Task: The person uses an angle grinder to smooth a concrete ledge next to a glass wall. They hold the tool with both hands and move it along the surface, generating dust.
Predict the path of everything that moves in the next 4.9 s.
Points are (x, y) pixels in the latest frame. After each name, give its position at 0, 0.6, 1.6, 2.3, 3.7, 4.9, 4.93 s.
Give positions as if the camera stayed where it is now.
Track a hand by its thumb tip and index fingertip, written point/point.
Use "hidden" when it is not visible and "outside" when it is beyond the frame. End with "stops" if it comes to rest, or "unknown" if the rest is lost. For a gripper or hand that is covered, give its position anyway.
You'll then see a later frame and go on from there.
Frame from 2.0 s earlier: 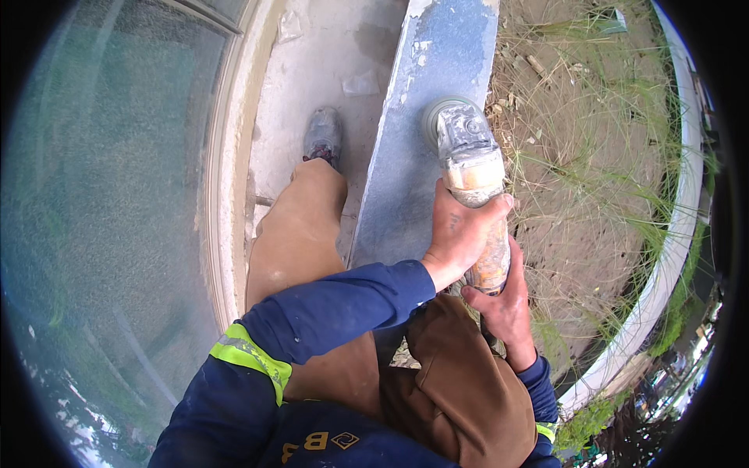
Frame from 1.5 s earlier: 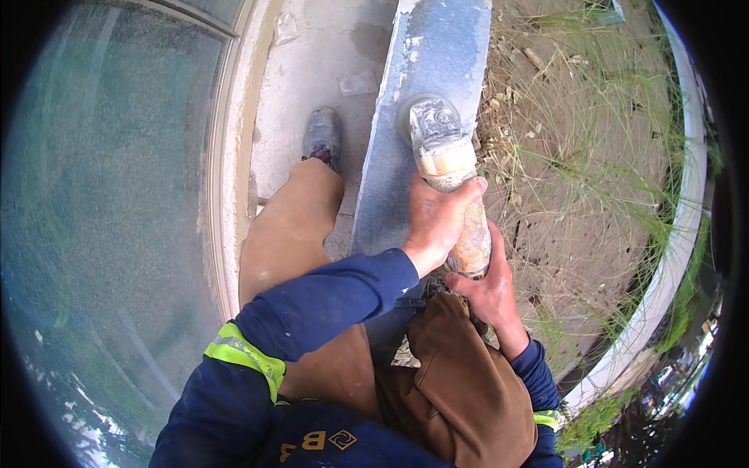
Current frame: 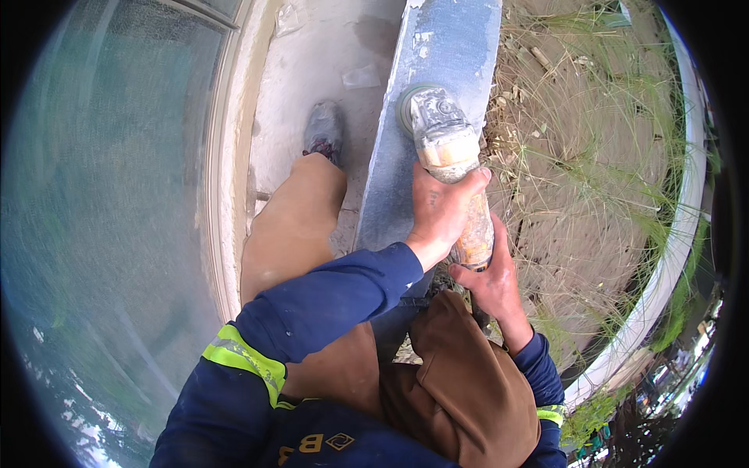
dusty orange angle grinder: (452, 171) (465, 179) (462, 172) (463, 176) (502, 210) (503, 200) (501, 198)
left hand: (485, 173)/(464, 155) (497, 185)/(474, 161) (497, 177)/(477, 158) (492, 178)/(483, 166) (529, 220)/(509, 190) (529, 208)/(510, 184) (528, 207)/(510, 183)
right hand: (453, 269)/(487, 211) (459, 275)/(494, 218) (461, 272)/(495, 213) (462, 272)/(496, 214) (475, 291)/(511, 241) (481, 284)/(514, 235) (481, 284)/(513, 234)

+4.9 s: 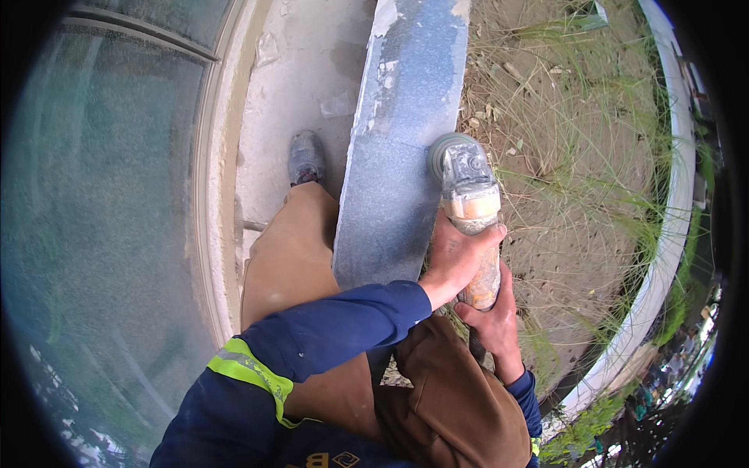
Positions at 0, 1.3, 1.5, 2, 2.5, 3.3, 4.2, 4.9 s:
dusty orange angle grinder: (474, 221) (303, 160) (300, 161) (302, 161) (315, 165) (479, 222) (462, 211) (465, 211)
left hand: (500, 228)/(482, 205) (278, 147)/(325, 137) (277, 152)/(323, 133) (285, 160)/(326, 136) (305, 152)/(333, 128) (505, 232)/(491, 207) (488, 217)/(468, 192) (493, 219)/(474, 195)
right hand: (457, 306)/(490, 255) (464, 41)/(485, 15) (354, 165)/(334, 123) (369, 89)/(375, 45) (466, 57)/(486, 31) (456, 313)/(488, 257) (451, 301)/(479, 254) (454, 303)/(481, 255)

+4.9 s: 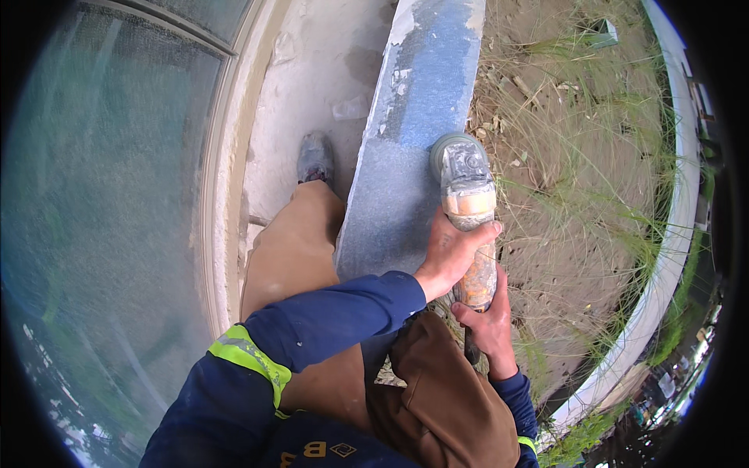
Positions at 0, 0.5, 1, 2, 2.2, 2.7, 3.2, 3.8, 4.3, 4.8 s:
dusty orange angle grinder: (470, 219) (436, 198) (434, 198) (466, 219) (455, 214) (474, 223) (456, 212) (464, 215) (462, 216) (470, 216)
left hand: (497, 227)/(479, 204) (464, 200)/(453, 186) (460, 198)/(455, 189) (492, 228)/(476, 205) (480, 220)/(463, 198) (496, 231)/(483, 210) (482, 218)/(468, 197) (492, 223)/(475, 201) (489, 223)/(469, 198) (497, 224)/(480, 201)
right hand: (454, 307)/(482, 263) (436, 290)/(466, 239) (435, 290)/(464, 239) (451, 309)/(482, 261) (446, 304)/(476, 256) (456, 312)/(485, 268) (445, 302)/(477, 254) (451, 306)/(480, 259) stops

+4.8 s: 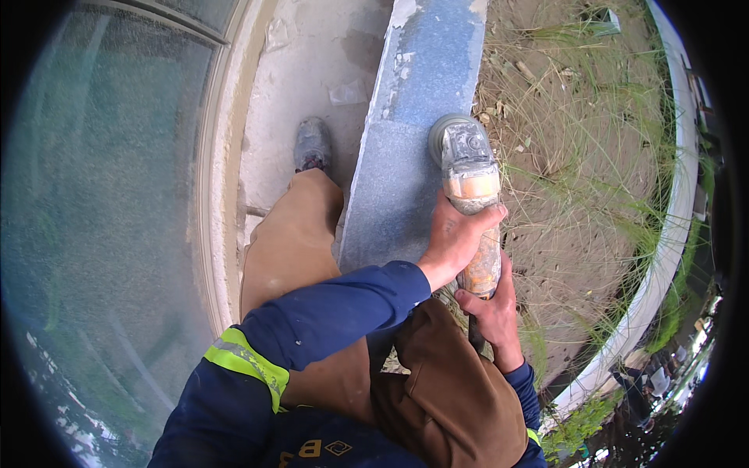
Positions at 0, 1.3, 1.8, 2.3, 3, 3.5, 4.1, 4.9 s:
dusty orange angle grinder: (474, 202) (426, 178) (440, 181) (453, 187) (440, 177) (446, 178) (476, 197) (454, 181)
left hand: (502, 211)/(484, 187) (455, 178)/(446, 165) (469, 183)/(450, 164) (480, 189)/(462, 168) (469, 180)/(450, 160) (475, 179)/(455, 159) (502, 202)/(484, 180) (482, 184)/(464, 162)
right hand: (459, 295)/(489, 248) (434, 275)/(462, 218) (440, 277)/(469, 222) (446, 283)/(475, 231) (438, 275)/(467, 221) (442, 276)/(471, 221) (457, 290)/(487, 243) (446, 277)/(475, 225)

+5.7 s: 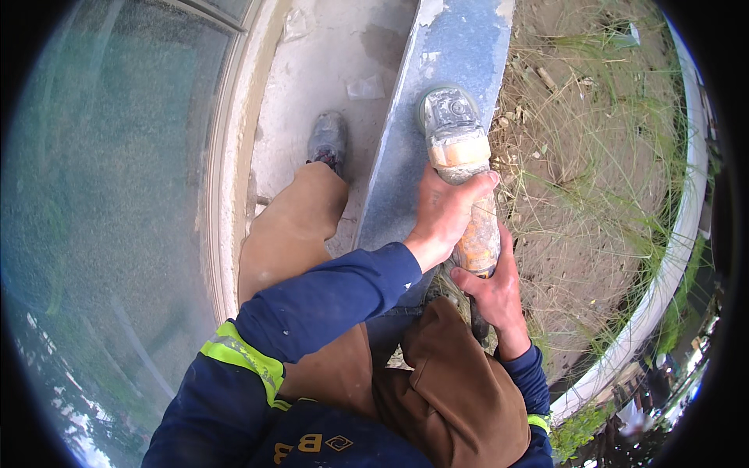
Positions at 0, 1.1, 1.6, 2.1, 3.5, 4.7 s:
dusty orange angle grinder: (462, 174) (455, 172) (498, 205) (486, 199) (498, 218) (502, 222)
left hand: (488, 173)/(481, 157) (485, 174)/(472, 154) (523, 213)/(501, 191) (515, 209)/(499, 183) (524, 229)/(506, 201) (529, 234)/(510, 207)
right hand: (455, 271)/(486, 218) (450, 272)/(478, 219) (473, 298)/(500, 256) (467, 292)/(496, 247) (473, 306)/(501, 264) (474, 308)/(502, 266)

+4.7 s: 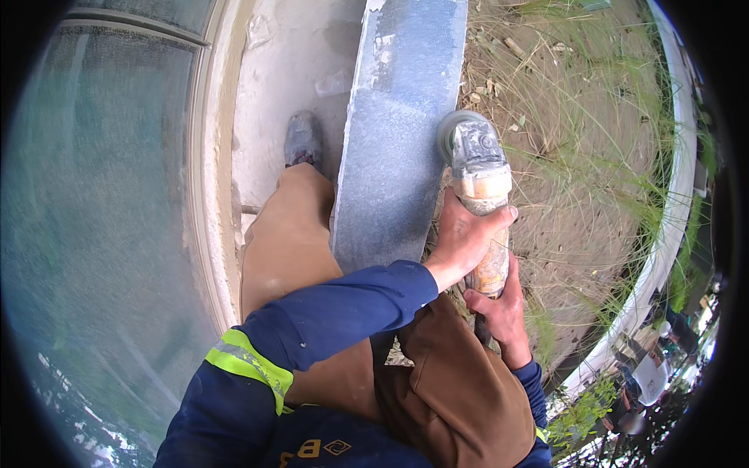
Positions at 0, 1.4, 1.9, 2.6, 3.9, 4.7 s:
dusty orange angle grinder: (483, 201) (479, 185) (491, 190) (489, 186) (476, 176) (439, 160)
left hand: (513, 210)/(490, 184) (510, 195)/(490, 169) (518, 200)/(501, 176) (516, 194)/(494, 172) (503, 183)/(479, 159) (473, 161)/(453, 142)
right hand: (465, 293)/(491, 247) (464, 282)/(491, 235) (469, 283)/(495, 240) (468, 281)/(492, 238) (462, 275)/(486, 228) (445, 264)/(470, 208)

